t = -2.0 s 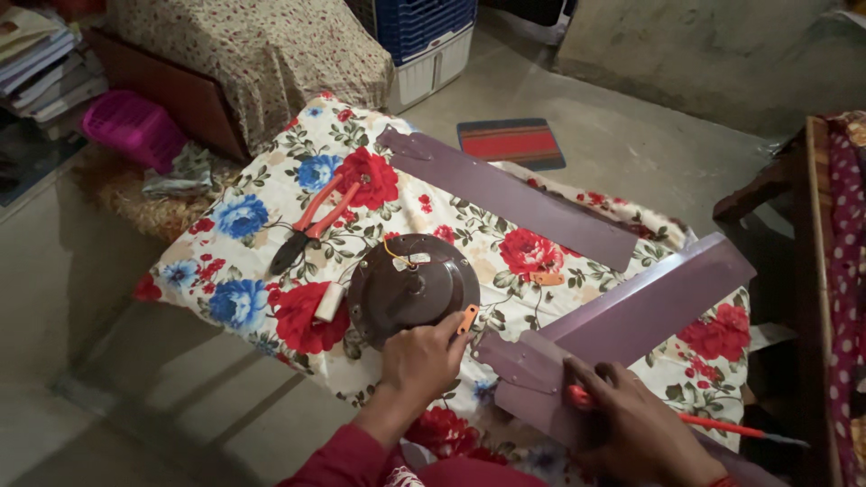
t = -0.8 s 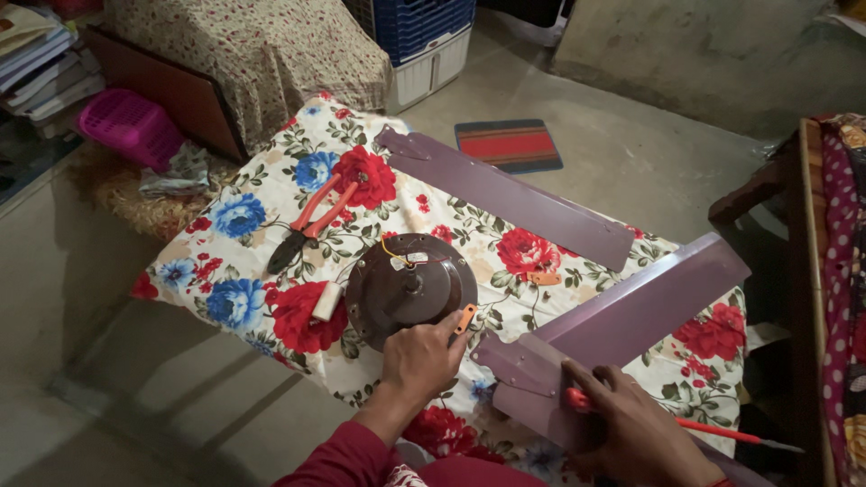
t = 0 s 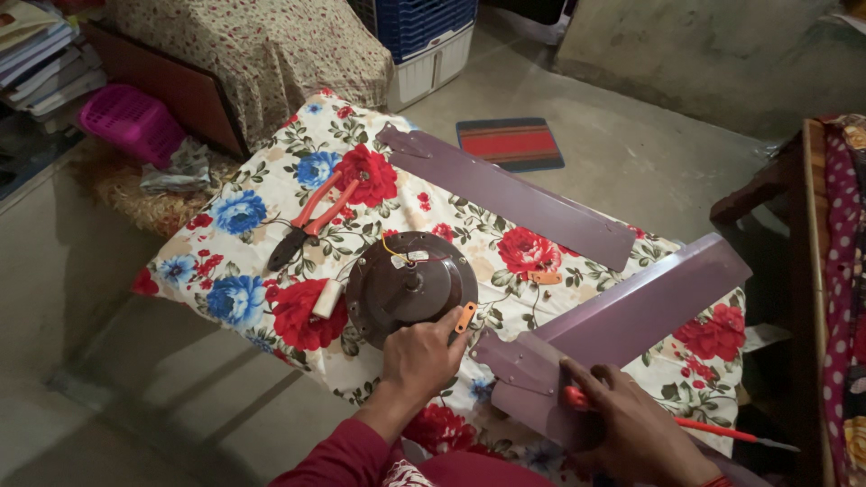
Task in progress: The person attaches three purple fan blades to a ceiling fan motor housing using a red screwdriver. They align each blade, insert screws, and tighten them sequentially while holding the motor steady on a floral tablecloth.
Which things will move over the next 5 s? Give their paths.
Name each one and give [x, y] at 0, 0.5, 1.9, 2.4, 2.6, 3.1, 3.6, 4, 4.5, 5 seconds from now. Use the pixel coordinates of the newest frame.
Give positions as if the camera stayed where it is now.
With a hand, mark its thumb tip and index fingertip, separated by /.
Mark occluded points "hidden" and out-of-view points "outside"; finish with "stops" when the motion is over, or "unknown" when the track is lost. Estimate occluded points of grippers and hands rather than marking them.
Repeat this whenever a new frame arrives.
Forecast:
purple fan blade: [579, 414] [580, 413] [683, 408] [691, 406] [694, 404] [698, 401] stops
red screwdriver: [685, 422] [685, 421] [683, 377] [677, 365] [677, 364] stops
left hand: [468, 336]/[458, 308] [469, 336]/[458, 309] [501, 338]/[517, 338] [495, 335]/[511, 336] [497, 334]/[513, 335] [499, 335]/[512, 335] [498, 335]/[510, 335] [498, 334]/[512, 336] [479, 345]/[488, 338] [457, 330]/[471, 297]
right hand: [577, 471]/[562, 350] [579, 471]/[568, 353] [569, 428]/[553, 320] [568, 423]/[545, 321] stops

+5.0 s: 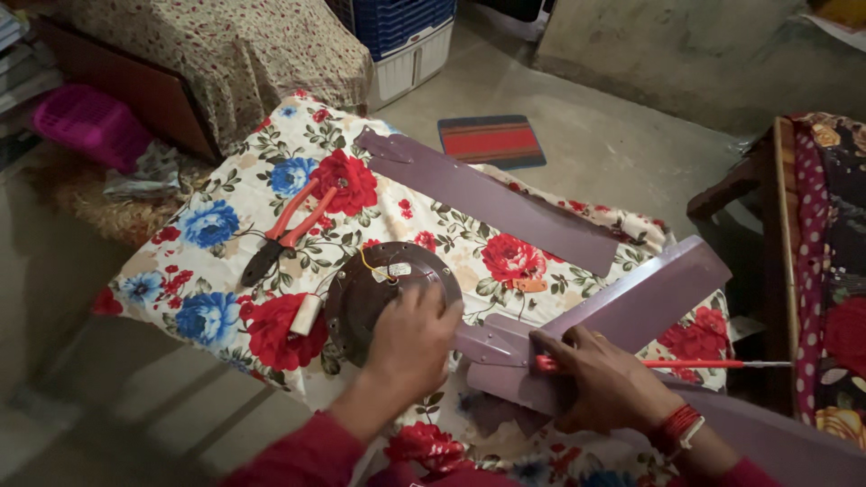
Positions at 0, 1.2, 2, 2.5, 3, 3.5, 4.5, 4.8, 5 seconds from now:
purple fan blade: [685, 402] [683, 405] [684, 401] [680, 405] [674, 406] [672, 402] [670, 411] stops
left hand: [443, 342]/[456, 307] [445, 348]/[447, 319] [464, 369]/[471, 329] [503, 279]/[503, 270] [477, 285]/[487, 284] [449, 312]/[459, 308] [449, 317]/[448, 314] [451, 323]/[455, 318] [449, 326]/[455, 318]

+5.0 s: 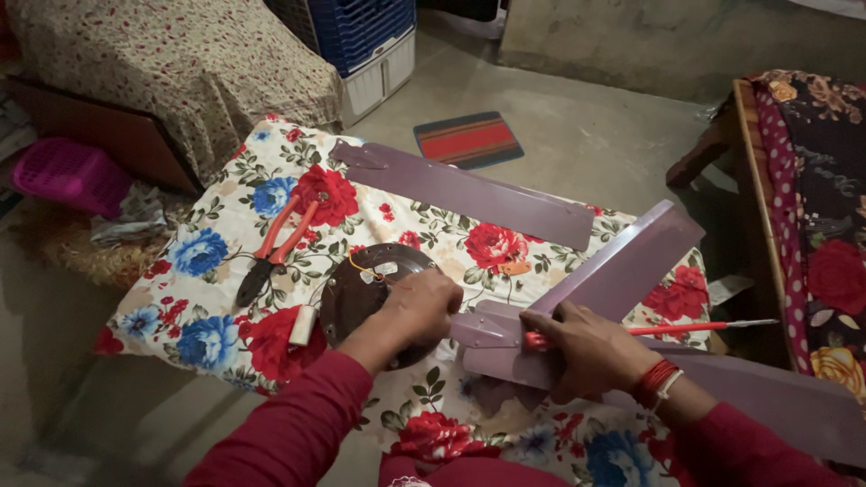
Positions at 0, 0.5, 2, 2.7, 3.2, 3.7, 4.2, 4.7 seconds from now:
left hand: [446, 318]/[450, 310] [446, 317]/[446, 313] [498, 268]/[491, 262] [439, 340]/[435, 333] [440, 338]/[436, 325] [438, 340]/[437, 325] [431, 338]/[440, 331] [441, 337]/[436, 328]

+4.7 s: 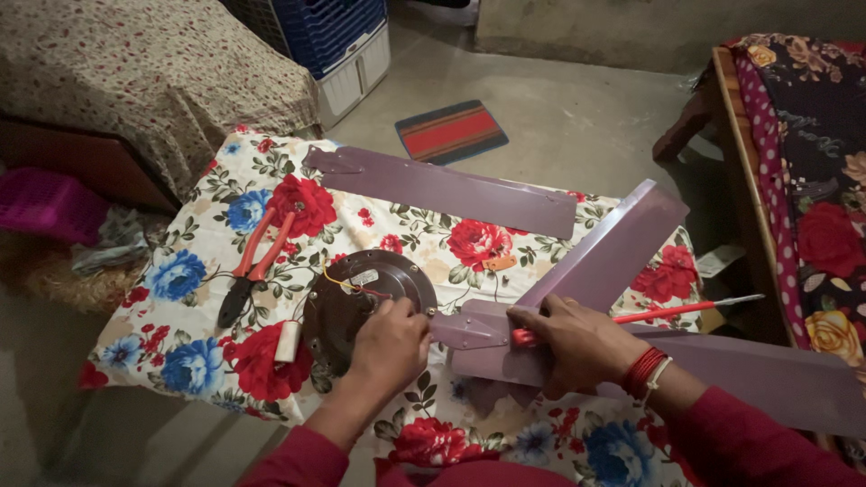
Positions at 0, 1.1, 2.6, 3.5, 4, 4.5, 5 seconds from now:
purple fan blade: [656, 352] [656, 355] [645, 361] [647, 364] [641, 365] [523, 367] [523, 367]
red screwdriver: [637, 317] [637, 314] [638, 315] [637, 317] [631, 319] [646, 295] [595, 205]
left hand: [428, 339]/[423, 331] [432, 338]/[427, 323] [432, 337]/[425, 328] [434, 334]/[425, 327] [434, 334]/[425, 328] [432, 335]/[422, 325] [412, 319]/[373, 310]
right hand: [553, 399]/[513, 308] [555, 399]/[512, 305] [553, 393]/[509, 303] [555, 393]/[513, 305] [547, 397]/[507, 304] [540, 316]/[535, 272] [627, 209]/[651, 154]

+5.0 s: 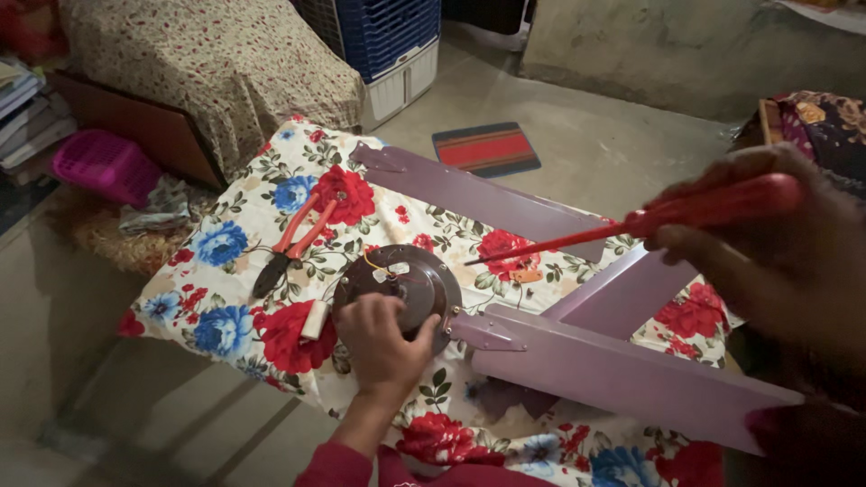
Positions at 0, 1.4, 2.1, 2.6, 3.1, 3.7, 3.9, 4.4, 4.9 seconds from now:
red screwdriver: [636, 226] [546, 219] [537, 215] [526, 214] [515, 214] [518, 211] [519, 207] [501, 207] [489, 209]
left hand: [432, 319]/[397, 304] [436, 315]/[382, 258] [435, 316]/[382, 260] [436, 316]/[382, 260] [435, 314]/[382, 259] [434, 314]/[382, 263] [436, 312]/[383, 257] [433, 310]/[397, 251] [424, 329]/[391, 256]
right hand: [668, 234]/[698, 185] [568, 211]/[608, 133] [556, 206]/[591, 127] [548, 208]/[568, 125] [549, 187]/[563, 126] [527, 164]/[584, 134] [523, 166]/[569, 102] [539, 183]/[549, 123] [510, 194]/[534, 106]

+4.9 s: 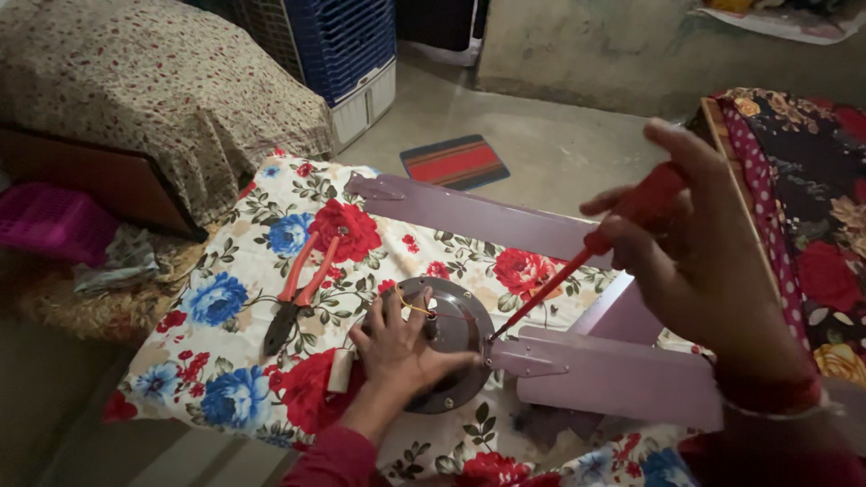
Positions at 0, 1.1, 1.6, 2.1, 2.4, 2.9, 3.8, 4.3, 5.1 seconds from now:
red screwdriver: [595, 245] [592, 267] [591, 279] [612, 252] [615, 286] [607, 285] [584, 252] [569, 251] [578, 241]
left hand: [474, 362]/[423, 288] [468, 375]/[419, 289] [462, 374]/[418, 281] [456, 399]/[419, 290] stops
right hand: [614, 227]/[645, 139] [634, 247]/[670, 180] [641, 263]/[673, 198] [630, 211]/[707, 151] [661, 267]/[627, 251] [633, 300]/[621, 289] [605, 254]/[592, 211] [590, 260]/[591, 176] [614, 242]/[625, 158]

